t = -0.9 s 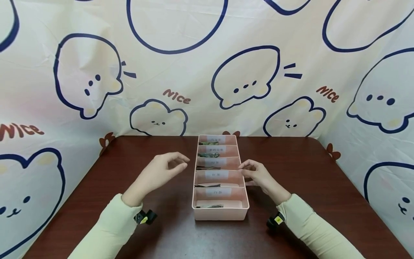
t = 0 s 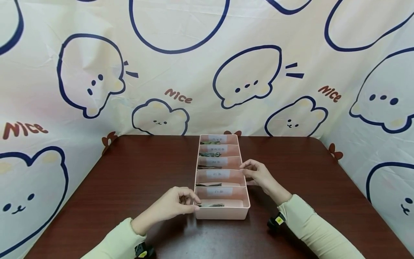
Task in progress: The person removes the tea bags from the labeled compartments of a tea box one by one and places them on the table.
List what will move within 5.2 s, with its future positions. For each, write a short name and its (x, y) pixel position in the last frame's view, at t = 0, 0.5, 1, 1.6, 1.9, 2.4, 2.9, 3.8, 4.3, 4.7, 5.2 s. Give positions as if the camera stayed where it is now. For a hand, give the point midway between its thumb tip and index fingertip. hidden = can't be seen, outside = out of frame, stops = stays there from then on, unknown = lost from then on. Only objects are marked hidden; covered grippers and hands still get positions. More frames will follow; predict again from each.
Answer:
white-label tea bag: (212, 205) (211, 205) (208, 192) (183, 126) (182, 137) (185, 153) (186, 158) stops
left hand: (195, 207) (196, 208) (193, 184) (170, 116) (170, 127) (175, 145) (177, 150) (177, 154) (178, 155) (178, 153) (183, 142)

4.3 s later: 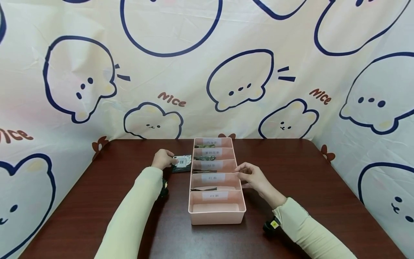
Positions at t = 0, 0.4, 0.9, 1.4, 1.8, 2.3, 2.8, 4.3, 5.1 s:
green-label tea bag: (204, 189) (204, 189) (204, 189) (204, 189) (204, 189) (205, 189) (205, 188) (189, 147) (165, 142)
left hand: (172, 159) (172, 157) (177, 146) (187, 177) (189, 187) (190, 192) (190, 189) (175, 134) (151, 131)

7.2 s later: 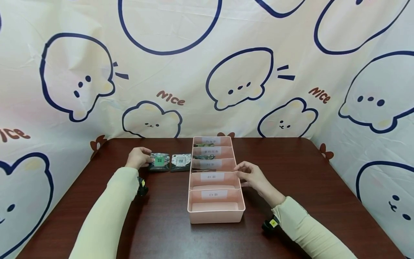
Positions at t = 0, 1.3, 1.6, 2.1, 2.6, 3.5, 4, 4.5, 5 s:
red tea bag with pink label: (204, 170) (204, 170) (204, 170) (204, 170) (204, 170) (204, 170) (204, 170) (203, 166) (191, 153)
left hand: (148, 156) (148, 159) (147, 155) (155, 137) (180, 146) (191, 172) (191, 173) (191, 162) (182, 140)

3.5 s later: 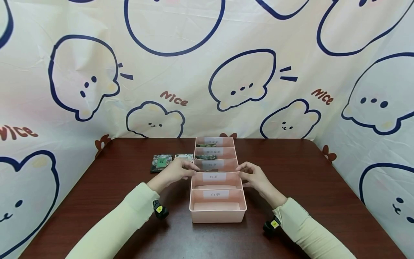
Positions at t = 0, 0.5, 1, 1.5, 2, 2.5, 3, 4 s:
red tea bag with pink label: (206, 170) (206, 169) (205, 165) (194, 152) (182, 145) (158, 138) (139, 147) (138, 165)
left hand: (193, 172) (193, 172) (193, 162) (185, 140) (173, 138) (149, 130) (131, 139) (131, 158)

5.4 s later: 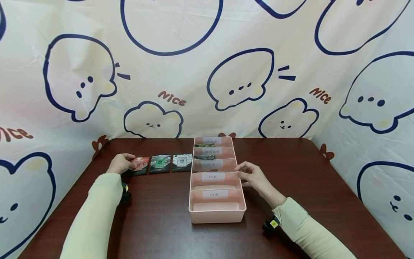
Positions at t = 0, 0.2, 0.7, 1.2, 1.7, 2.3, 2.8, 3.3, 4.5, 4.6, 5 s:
dark tea bag with salmon label: (205, 170) (205, 170) (205, 170) (205, 170) (205, 170) (205, 170) (205, 170) (206, 170) (191, 152) (189, 152) (179, 158)
left hand: (131, 162) (131, 162) (130, 160) (142, 138) (175, 141) (189, 165) (193, 173) (193, 173) (180, 139) (177, 140) (168, 146)

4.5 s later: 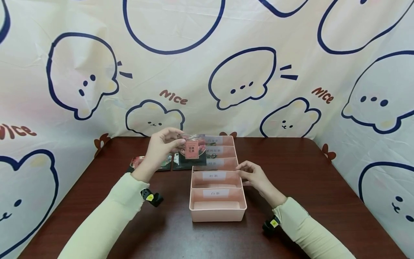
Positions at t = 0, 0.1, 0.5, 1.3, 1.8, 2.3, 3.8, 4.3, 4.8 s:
dark tea bag with salmon label: (192, 150) (190, 151) (180, 157) (176, 175) (180, 180) stops
left hand: (181, 137) (178, 138) (169, 145) (168, 162) (174, 168) (174, 172) (175, 175) (175, 167) (187, 156)

